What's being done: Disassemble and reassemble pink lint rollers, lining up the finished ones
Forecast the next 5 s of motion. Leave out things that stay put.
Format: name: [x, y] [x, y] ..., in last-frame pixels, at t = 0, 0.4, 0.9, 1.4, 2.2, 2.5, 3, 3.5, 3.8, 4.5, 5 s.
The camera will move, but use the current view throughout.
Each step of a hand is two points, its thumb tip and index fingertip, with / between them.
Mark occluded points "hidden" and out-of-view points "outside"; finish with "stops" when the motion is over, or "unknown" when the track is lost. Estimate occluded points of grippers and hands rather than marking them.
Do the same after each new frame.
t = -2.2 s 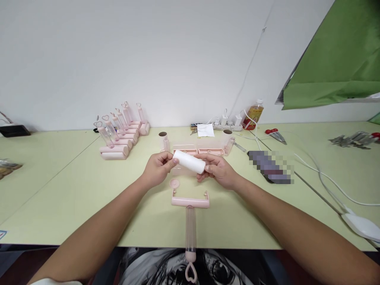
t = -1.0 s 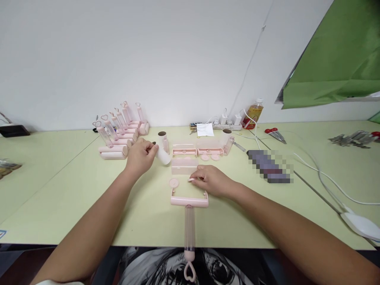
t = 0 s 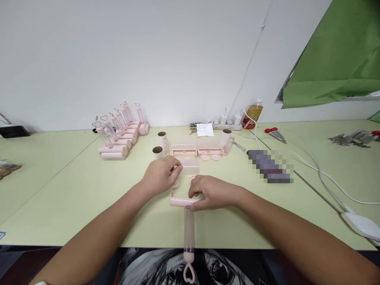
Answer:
pink roller frame: [188, 202] [184, 196] [184, 206] [172, 169] [174, 168] [154, 158] [180, 165] [188, 180] [188, 179] [184, 178] [184, 178]
clear handle tube: [189, 230] [197, 217] [199, 229] [187, 176] [189, 169] [189, 163] [173, 210] [171, 227] [175, 210] [182, 168] [183, 177]
pink heart-loop handle cap: [189, 268] [209, 246] [216, 261] hidden hidden hidden hidden hidden hidden [198, 169] [192, 176]
left hand: [179, 167]/[179, 170] [191, 197]/[182, 194] [187, 206]/[180, 204] [176, 163]/[170, 168] [178, 167]/[181, 167] [162, 162]/[166, 159] [178, 166]/[178, 166] [185, 179]/[180, 181] [183, 176]/[180, 181] [180, 171]/[180, 165] [190, 183]/[186, 178]
right hand: [191, 210]/[193, 202] [191, 190]/[192, 191] [193, 178]/[197, 182] [190, 186]/[189, 183] [193, 178]/[189, 175] [199, 172]/[193, 169] [183, 216]/[182, 212] [183, 231]/[182, 223] [184, 215]/[184, 211] [195, 169]/[194, 171] [192, 171]/[200, 185]

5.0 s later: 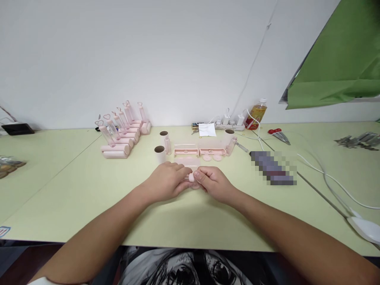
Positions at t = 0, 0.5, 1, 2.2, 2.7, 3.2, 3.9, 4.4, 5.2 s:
clear handle tube: [184, 177] [184, 180] [181, 168] [168, 159] [169, 162] stops
pink heart-loop handle cap: [194, 177] [195, 179] [202, 168] [198, 172] [197, 173] [191, 180] [163, 178] [160, 171] [163, 171]
left hand: [191, 183]/[188, 178] [195, 187]/[189, 184] [165, 174]/[171, 169] [167, 163]/[173, 157] [169, 162]/[175, 154] [192, 186]/[198, 173] [167, 183]/[160, 182] [162, 175]/[155, 173] [160, 175]/[152, 168]
right hand: [194, 172]/[202, 185] [195, 178]/[203, 192] [201, 168]/[208, 182] [197, 173]/[203, 185] [197, 174]/[202, 185] [192, 180]/[200, 190] [188, 190]/[197, 197] [189, 193]/[190, 198] [188, 185]/[183, 168]

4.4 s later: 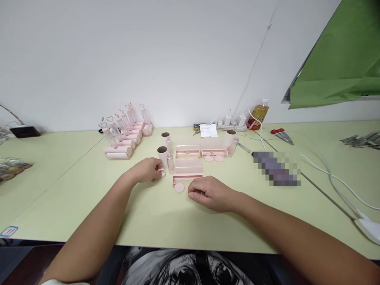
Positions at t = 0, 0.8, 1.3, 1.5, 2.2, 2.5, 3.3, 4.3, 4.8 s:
round pink end cap: [179, 188] [179, 188] [184, 191] [186, 190] [186, 190] [191, 187] stops
left hand: [164, 175]/[157, 174] [162, 175]/[154, 169] [165, 178]/[156, 176] [164, 180]/[155, 177] [183, 195]/[170, 194] [187, 190]/[173, 193] [162, 158]/[166, 150] [163, 156]/[161, 151] [166, 157]/[161, 146]
right hand: [191, 194]/[192, 199] [191, 186]/[185, 169] [196, 176]/[193, 176] [198, 173]/[197, 175] [198, 180]/[200, 179] [199, 188]/[192, 171] [197, 186]/[191, 165] [203, 171]/[198, 171] [208, 187]/[209, 189]

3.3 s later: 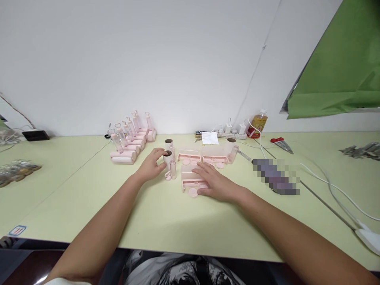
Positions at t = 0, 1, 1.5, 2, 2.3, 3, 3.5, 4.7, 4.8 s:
white adhesive paper roll: [168, 162] [164, 163] [165, 164] [158, 161] [152, 158] [190, 199] [190, 197] [189, 194] [188, 193]
round pink end cap: [201, 191] [201, 191] [204, 188] [199, 186] [200, 171] [191, 177] [198, 177] [191, 173] [191, 173]
right hand: [198, 192]/[193, 171] [205, 177]/[200, 177] [209, 193]/[210, 195] [202, 189]/[205, 193] [203, 177]/[204, 181] [199, 181]/[199, 181] [199, 179]/[195, 173] [205, 186]/[190, 172] [205, 186]/[191, 172]

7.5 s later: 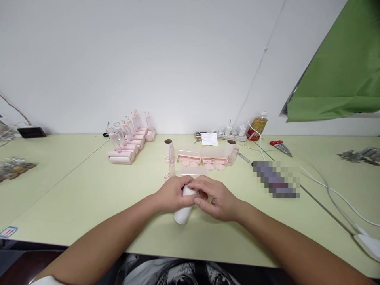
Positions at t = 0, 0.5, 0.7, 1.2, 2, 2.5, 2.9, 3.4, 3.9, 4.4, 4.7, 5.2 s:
white adhesive paper roll: [185, 204] [177, 184] [185, 177] [185, 177] [182, 169] [189, 169] [191, 170] [193, 175] [191, 191] [180, 174] stops
round pink end cap: [185, 174] [176, 167] [173, 164] [172, 165] [172, 165] [173, 165] [174, 171] hidden hidden hidden hidden hidden
round pink end cap: hidden [192, 195] [193, 197] [196, 202] [200, 175] [206, 170] [208, 168] [204, 165] [198, 174] [180, 156] [180, 155] [177, 158]
left hand: [200, 198]/[199, 191] [177, 162]/[177, 171] [177, 161]/[174, 167] [177, 162]/[174, 167] [170, 157]/[168, 162] [177, 161]/[174, 165] [189, 172]/[182, 171] [197, 187]/[194, 178] [198, 201]/[199, 165] [188, 178]/[179, 153] [188, 178]/[179, 153] [190, 185]/[177, 155]
right hand: [199, 197]/[191, 182] [193, 197]/[190, 197] [192, 205]/[187, 197] [197, 206]/[191, 201] [199, 181]/[206, 184] [204, 176]/[209, 178] [207, 174]/[210, 174] [207, 176]/[214, 159] [201, 186]/[196, 174] [198, 185]/[194, 183] [199, 192]/[195, 190] [198, 193]/[187, 181]

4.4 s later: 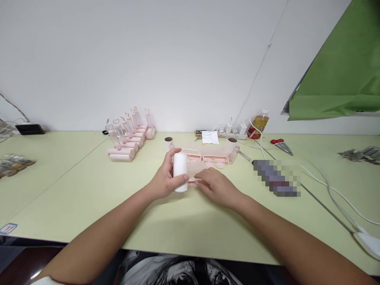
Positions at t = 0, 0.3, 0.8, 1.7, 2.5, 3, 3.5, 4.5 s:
white adhesive paper roll: [180, 172] [180, 171] [181, 174] [185, 173] [187, 175] [189, 176] [192, 183] [189, 192]
pink roller frame: [193, 182] [194, 185] [200, 184] [203, 179] [201, 180] [202, 180] [201, 191] [206, 190]
round pink end cap: [180, 154] [181, 153] [178, 156] [183, 157] [186, 158] [192, 160] [203, 177] [199, 192]
left hand: [188, 176]/[180, 151] [188, 176]/[180, 150] [191, 183]/[177, 153] [193, 171]/[183, 158] [194, 174]/[187, 159] [196, 186]/[188, 155] [189, 196]/[204, 169] [200, 204]/[197, 188]
right hand: [199, 183]/[194, 181] [199, 190]/[195, 188] [198, 191]/[188, 179] [202, 171]/[198, 172] [198, 176]/[204, 158] [198, 179]/[201, 162] [201, 187]/[196, 175] [196, 194]/[201, 190]

